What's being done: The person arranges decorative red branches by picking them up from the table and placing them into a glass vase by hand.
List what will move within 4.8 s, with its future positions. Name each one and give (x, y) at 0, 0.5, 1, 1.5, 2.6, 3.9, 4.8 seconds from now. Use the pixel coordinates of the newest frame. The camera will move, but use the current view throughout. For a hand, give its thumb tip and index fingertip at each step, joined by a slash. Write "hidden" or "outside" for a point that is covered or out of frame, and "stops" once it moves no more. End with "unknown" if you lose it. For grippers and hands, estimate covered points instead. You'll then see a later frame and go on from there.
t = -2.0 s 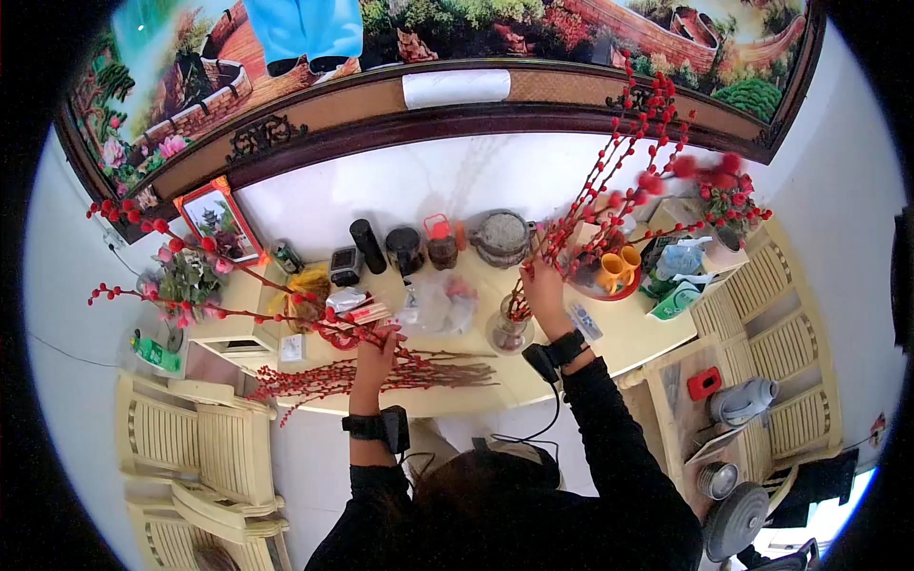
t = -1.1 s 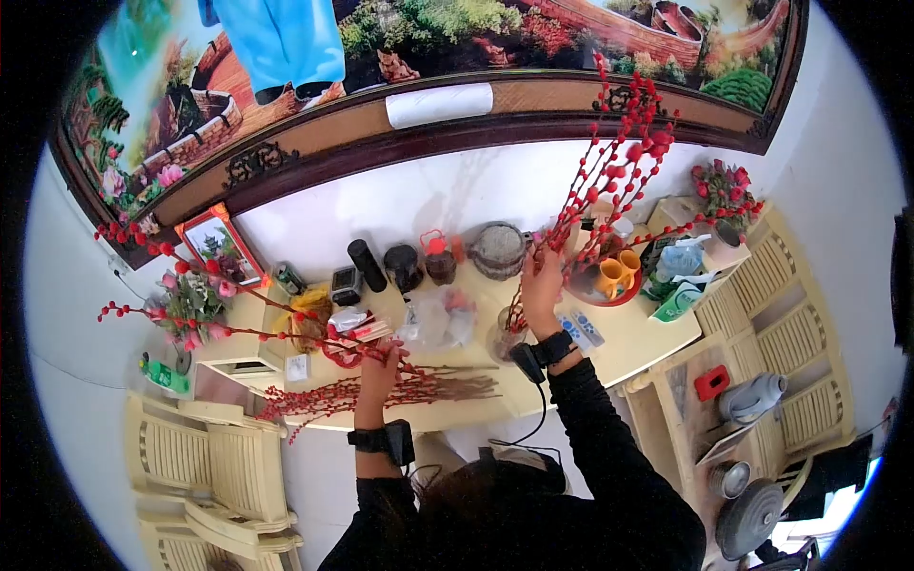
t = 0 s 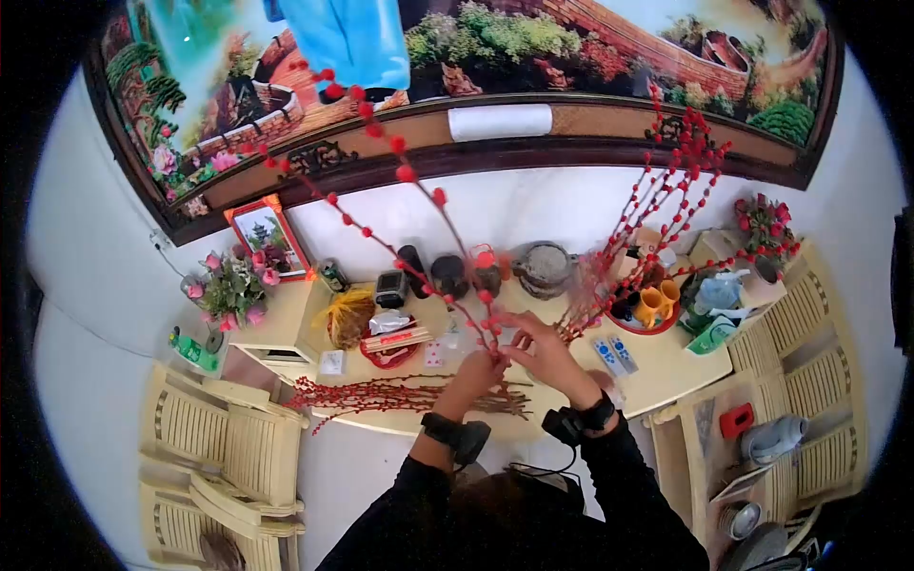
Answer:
red berry branch: (433, 200) (547, 180) (694, 222) (724, 225) (669, 195) (575, 184) (641, 188)
red berry branch: (366, 231) (404, 229) (349, 364) (322, 371) (320, 381) stops
left hand: (506, 359)/(505, 361) (518, 366)/(519, 347) (486, 357)/(496, 342) (466, 368)/(480, 355) (459, 374)/(469, 356) stops
right hand: (506, 346)/(507, 323) (530, 339)/(533, 330) (598, 300)/(603, 292) (616, 307)/(621, 295) (598, 281)/(609, 279) (563, 275)/(571, 270) (583, 270)/(589, 267)

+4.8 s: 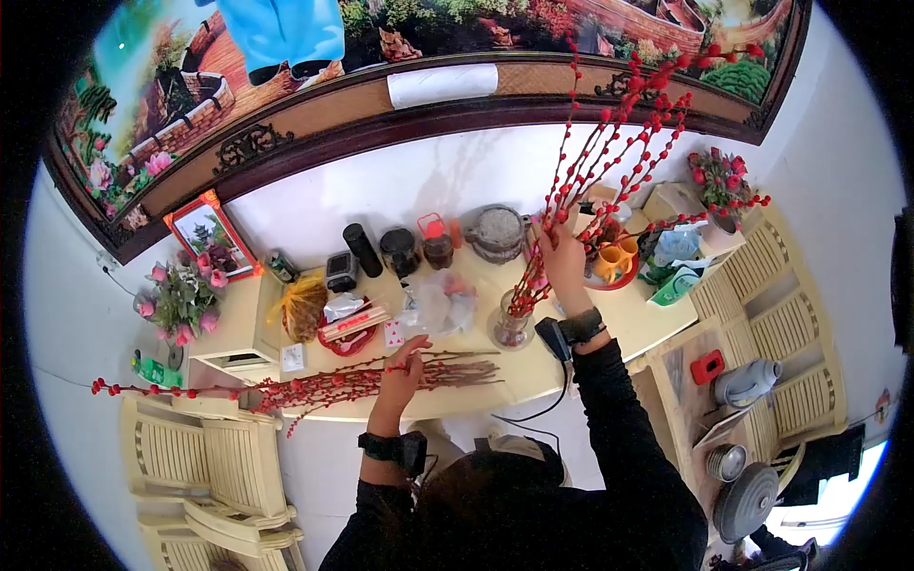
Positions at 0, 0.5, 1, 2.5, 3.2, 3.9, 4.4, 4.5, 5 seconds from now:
red berry branch: (600, 143) (596, 145) (517, 139) (571, 138) (639, 173) (596, 150) (596, 135) (606, 146) hidden
red berry branch: (286, 383) (283, 378) (279, 381) (285, 373) (288, 368) (289, 350) (308, 298) (299, 299) (272, 311)
bouquet of red berry branches: (593, 186) (593, 186) (593, 186) (593, 186) (593, 186) (582, 166) (539, 152) (532, 160) (498, 178)
left hand: (419, 353)/(426, 337) (420, 357)/(428, 340) (415, 357)/(422, 340) (423, 353)/(429, 338) (426, 352)/(434, 336) (424, 344)/(430, 331) (418, 301)/(428, 290) (407, 300)/(418, 289) (358, 300)/(364, 287)
right hand: (543, 231)/(549, 227) (538, 226)/(545, 225) (516, 236)/(526, 232) (544, 246)/(552, 235) (573, 271)/(577, 267) (555, 267)/(554, 249) (543, 258)/(543, 252) (543, 259)/(547, 257) (550, 235)/(557, 234)

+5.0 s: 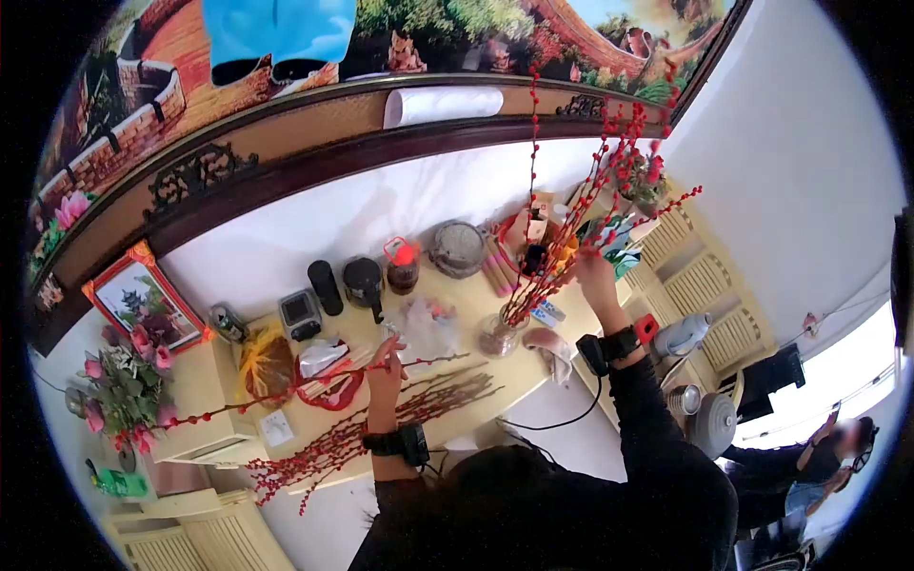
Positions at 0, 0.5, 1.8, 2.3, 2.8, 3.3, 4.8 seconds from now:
red berry branch: (286, 394) (289, 418) (333, 429) (343, 425) (345, 426) (366, 413) (388, 335)
bouquet of red berry branches: (578, 221) (577, 220) (581, 216) (581, 219) (601, 212) stops
left hand: (393, 353)/(396, 337) (381, 365)/(381, 350) (420, 369)/(420, 354) (430, 372)/(429, 360) (435, 375)/(436, 362) (446, 369)/(445, 356) (503, 313)/(507, 300)
right hand: (579, 257)/(579, 255) (581, 274)/(580, 278) (563, 293)/(562, 295) (564, 296)/(563, 293) (572, 285)/(579, 270) (568, 265)/(570, 255) (561, 291)/(557, 265)

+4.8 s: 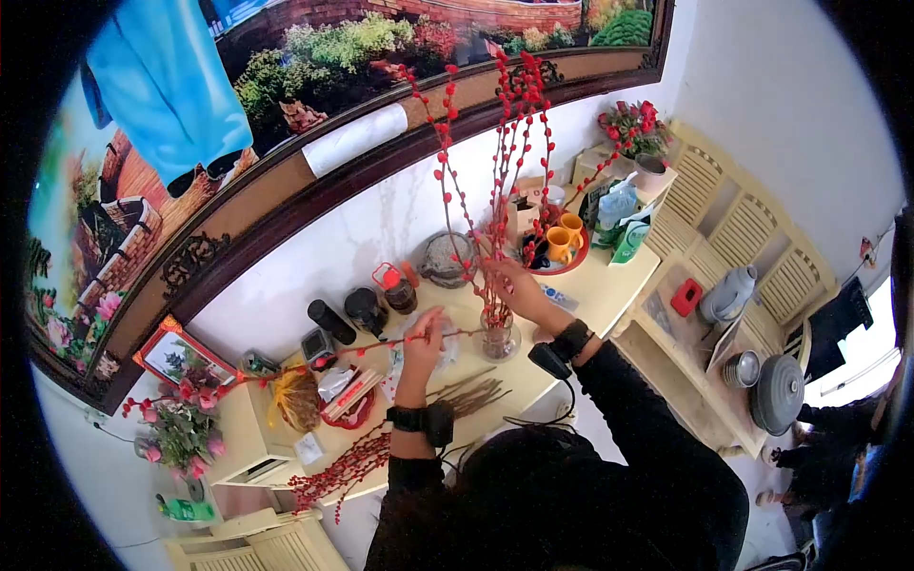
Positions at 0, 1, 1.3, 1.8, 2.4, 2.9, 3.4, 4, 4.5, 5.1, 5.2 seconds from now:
red berry branch: (321, 361) (466, 143) (550, 151) (609, 134) (639, 143) (613, 141) (609, 156) (570, 154) (452, 153) (434, 209) (424, 200)
bouquet of red berry branches: (503, 193) (513, 179) (513, 179) (513, 179) (525, 161) (514, 158) (482, 170) (474, 177) (472, 188) (480, 173) (478, 175)
left hand: (436, 326)/(440, 311) (521, 279)/(519, 275) (501, 285)/(499, 270) (492, 280)/(463, 247) (510, 283)/(507, 247) (520, 267)/(517, 237) (505, 270)/(501, 250) (501, 270)/(499, 254) (498, 269)/(494, 256) (506, 270)/(500, 252) (507, 273)/(500, 254)
right hand: (500, 290)/(488, 263) (513, 268)/(518, 251) (518, 248)/(519, 241) (530, 229)/(533, 225) (545, 237)/(550, 222) (537, 224)/(525, 214) (526, 231)/(519, 228) (506, 244)/(507, 227) (504, 257)/(514, 263) (500, 283)/(508, 253) (497, 288)/(505, 249)

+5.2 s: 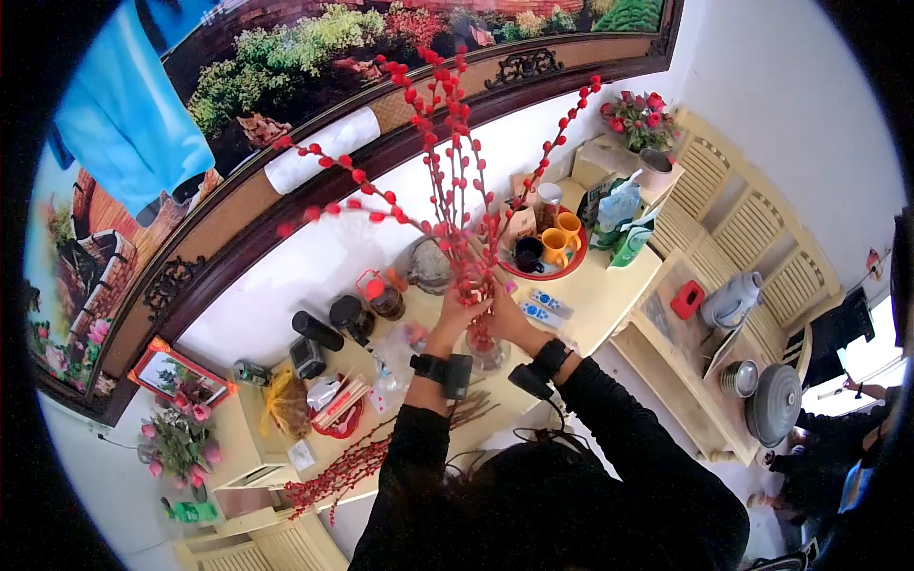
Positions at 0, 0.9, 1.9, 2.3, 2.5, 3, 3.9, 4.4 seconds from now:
bouquet of red berry branches: (457, 193) (460, 278) stops
left hand: (491, 302)/(483, 279) (359, 452)/(351, 444) (349, 479)/(356, 481) (346, 478)/(350, 478) (341, 477)/(343, 476) (348, 473)/(354, 472) (356, 475)/(360, 480) (350, 469)/(353, 466)
right hand: (481, 314)/(490, 272) (528, 383)/(527, 372) (436, 424)/(434, 417) (432, 423)/(432, 416) (437, 426)/(435, 419) (466, 430)/(465, 421) (468, 433)/(465, 424) (474, 435)/(471, 425)

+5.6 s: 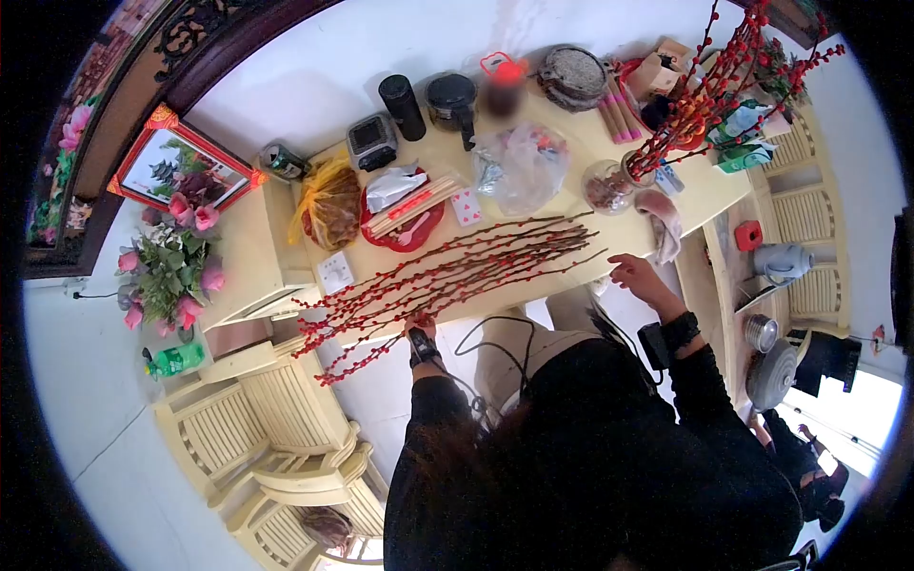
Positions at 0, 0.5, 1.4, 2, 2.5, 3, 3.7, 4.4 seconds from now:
large bundle of red berry branches: (443, 276) (448, 274) (451, 281) (454, 274) (476, 265) (536, 280) stops
small bunch of red berry branches: hidden hidden (445, 313) (443, 311) (446, 303) (420, 290) (588, 97) hidden
left hand: (413, 313)/(415, 307) (416, 314)/(422, 310) (418, 316)/(428, 315) (419, 316)/(426, 313) (435, 315)/(430, 310) (364, 295)/(368, 288) outside unknown
right hand: (614, 275)/(609, 264) (616, 273)/(611, 262) (626, 271)/(620, 260) (648, 264)/(643, 253) (676, 262)/(672, 249) (754, 275)/(756, 260) (854, 287)/(856, 272) (879, 234)/(881, 180)

